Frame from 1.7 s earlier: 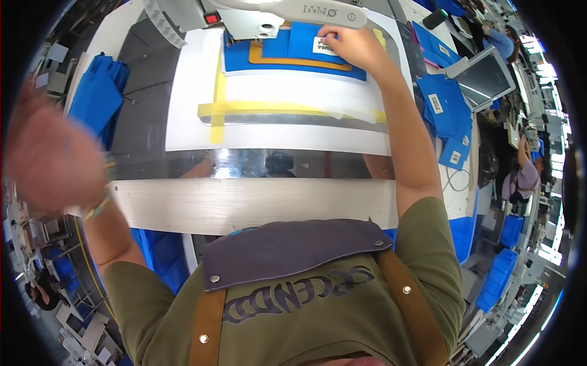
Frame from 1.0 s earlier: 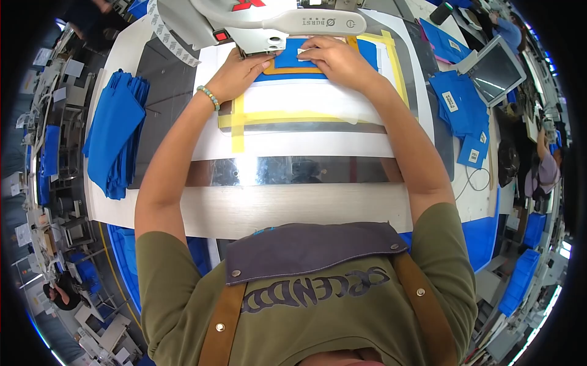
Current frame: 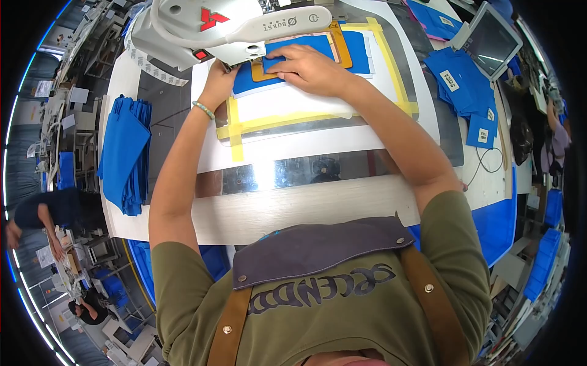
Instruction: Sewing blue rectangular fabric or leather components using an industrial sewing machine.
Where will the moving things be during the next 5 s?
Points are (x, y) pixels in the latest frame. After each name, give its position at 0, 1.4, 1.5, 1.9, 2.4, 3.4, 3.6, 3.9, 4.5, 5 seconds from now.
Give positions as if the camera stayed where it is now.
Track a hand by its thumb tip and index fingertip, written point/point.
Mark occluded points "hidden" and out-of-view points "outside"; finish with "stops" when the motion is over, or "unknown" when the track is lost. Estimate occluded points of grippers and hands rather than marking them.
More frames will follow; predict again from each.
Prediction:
long blue fabric panel: (299, 66) (298, 59) (300, 59) (298, 68) (303, 84) (298, 81) (294, 80) (291, 76) (267, 86) (246, 91)
small blue fabric piece with white label: (293, 53) (297, 47) (298, 47) (298, 58) (304, 77) (294, 77) (303, 72) (307, 69) (256, 87) (224, 101)
left hand: (240, 63)/(241, 55) (244, 61)/(244, 52) (245, 61)/(244, 51) (231, 65)/(232, 58) (238, 88)/(244, 79) (301, 104)/(309, 84) (303, 105)/(311, 84) (298, 105)/(303, 83) (283, 103)/(286, 84) (265, 105)/(269, 86)
right hand: (280, 77)/(269, 72) (282, 66)/(271, 64) (282, 66)/(271, 64) (283, 62)/(269, 56) (285, 81)/(272, 75) (339, 82)/(327, 67) (334, 86)/(323, 72) (321, 85)/(315, 75) (297, 85)/(293, 78) (282, 87)/(280, 81)

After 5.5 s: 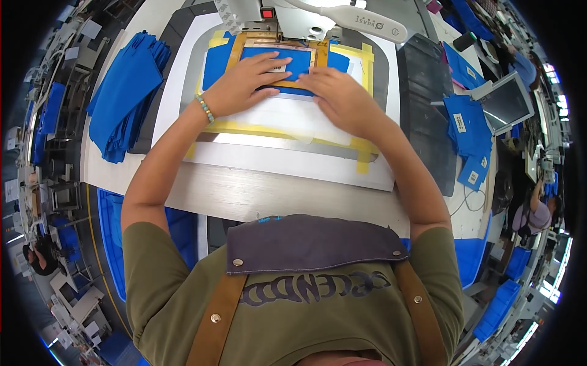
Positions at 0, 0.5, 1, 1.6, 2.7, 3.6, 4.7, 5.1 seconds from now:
long blue fabric panel: (275, 67) (275, 67) (275, 62) (279, 44) (276, 50) (313, 47) (143, 221) (126, 229)
small blue fabric piece with white label: (275, 64) (275, 62) (277, 54) (283, 36) (272, 47) (324, 50) (135, 226) (132, 227)
left hand: (275, 90)/(288, 73) (283, 92)/(297, 78) (280, 87)/(295, 74) (286, 59)/(295, 53) (223, 41)/(213, 27) (255, 35)/(258, 36) (111, 211)/(105, 212) (87, 152)/(82, 147)
right hand: (320, 97)/(310, 84) (315, 100)/(305, 86) (314, 98)/(305, 82) (335, 86)/(330, 75) (337, 141)/(324, 123) (329, 84)/(327, 80) (371, 82)/(364, 78) (379, 51)/(375, 49)

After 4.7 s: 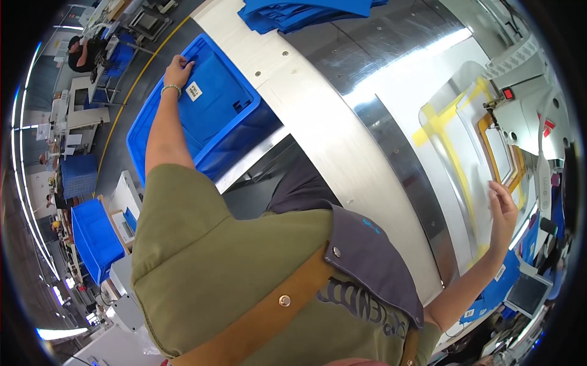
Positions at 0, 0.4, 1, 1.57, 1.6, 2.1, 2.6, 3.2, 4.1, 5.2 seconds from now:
long blue fabric panel: (312, 5) (312, 5) (312, 5) (312, 5) (312, 5) (312, 5) (312, 5) (312, 5) (394, 12) (416, 64)
left hand: (189, 63)/(182, 60) outside (453, 146)/(470, 134) (457, 140)/(467, 121) (457, 140)/(467, 120) (459, 140)/(467, 118) (460, 142)/(467, 120) (387, 34)/(396, 25) (400, 45)/(402, 42) (329, 42)/(343, 36)
right hand: (491, 191)/(489, 182) (513, 179)/(511, 173) (485, 147)/(479, 140) (501, 171)/(499, 167) (500, 175)/(498, 172) (499, 180)/(496, 177) (498, 167)/(495, 168) (510, 190)/(507, 184) (490, 180)/(489, 167) (443, 132)/(444, 123)

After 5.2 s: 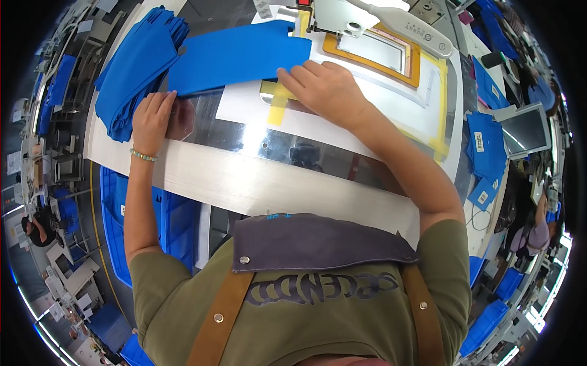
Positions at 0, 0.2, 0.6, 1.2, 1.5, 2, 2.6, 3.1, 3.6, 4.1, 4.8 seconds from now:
long blue fabric panel: (238, 57) (268, 39) (366, 53) (369, 58) (367, 56) (363, 55) (366, 56) (365, 57) (366, 61) stops
small blue fabric piece with white label: (482, 141) (482, 141) (482, 141) (482, 141) (482, 141) (482, 141) (482, 141) (482, 141) (479, 141) (376, 49) (364, 50)
left hand: (170, 105)/(174, 91) (199, 73)/(204, 61) (295, 56)/(302, 51) (298, 76)/(310, 50) (293, 78)/(298, 54) (299, 84)/(306, 52) (289, 81)/(299, 56) (285, 78)/(298, 54) (284, 74)/(299, 51) (307, 46)/(310, 33) (318, 51)/(332, 42)
right hand: (302, 86)/(295, 79) (341, 75)/(342, 75) (423, 102)/(422, 99) (424, 117)/(428, 100) (414, 118)/(418, 99) (416, 119)/(419, 99) (413, 119)/(418, 98) (415, 117)/(422, 100) (479, 136)/(481, 140) (388, 45)/(385, 39) (367, 50)/(358, 44)

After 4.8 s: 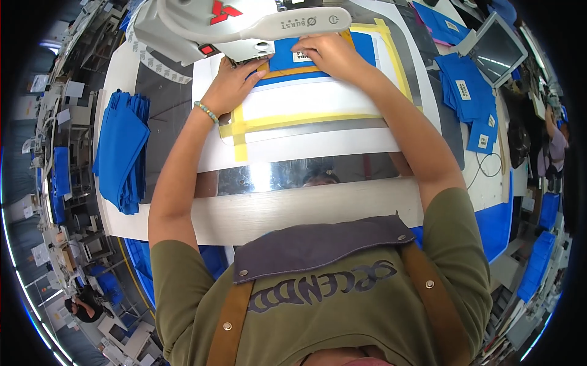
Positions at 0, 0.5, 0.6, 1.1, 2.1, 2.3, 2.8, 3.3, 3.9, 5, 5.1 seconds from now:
long blue fabric panel: (310, 63) (310, 63) (310, 63) (310, 63) (303, 62) (302, 59) (303, 57) (305, 69) (308, 83) (300, 81) (299, 82)
small blue fabric piece with white label: (298, 54) (295, 55) (295, 55) (292, 55) (299, 53) (300, 50) (299, 46) (298, 59) (302, 78) stops
left hand: (262, 74)/(271, 58) (256, 70)/(265, 59) (254, 67)/(263, 57) (254, 61)/(256, 55) (241, 61)/(239, 51) (240, 62)/(237, 51) (241, 60)/(239, 49) (236, 75)/(238, 61) (253, 104)/(264, 88) (306, 105)/(314, 86) (307, 104)/(313, 85)
right hand: (304, 51)/(294, 50) (294, 48)/(286, 45) (294, 48)/(287, 45) (298, 50)/(288, 47) (291, 70)/(275, 68) (291, 68)/(274, 66) (292, 61)/(272, 60) (289, 64)/(272, 58) (304, 78)/(290, 71) (341, 79)/(331, 70) (339, 78)/(330, 70)

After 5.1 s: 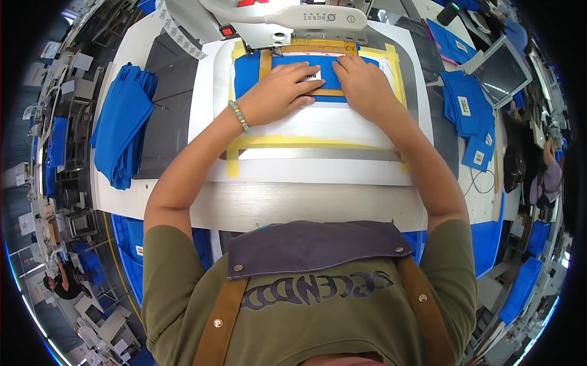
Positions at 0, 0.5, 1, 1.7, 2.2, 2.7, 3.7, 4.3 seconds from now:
long blue fabric panel: (307, 79) (285, 79) (264, 79) (257, 79) (257, 78) (255, 73) (262, 56) (258, 61)
small blue fabric piece with white label: (307, 73) (286, 74) (264, 74) (257, 75) (257, 75) (255, 70) (254, 53) (254, 53)
left hand: (312, 101)/(321, 83) (302, 97)/(309, 81) (282, 96)/(289, 79) (253, 98)/(262, 78) (270, 101)/(281, 83) (263, 99)/(278, 80) (216, 58)/(218, 51) (204, 61)/(193, 53)
right hand: (346, 80)/(338, 71) (327, 79)/(318, 69) (304, 79)/(297, 73) (308, 89)/(291, 80) (305, 102)/(288, 93) (301, 96)/(286, 86) (318, 76)/(311, 68) (348, 77)/(336, 71)

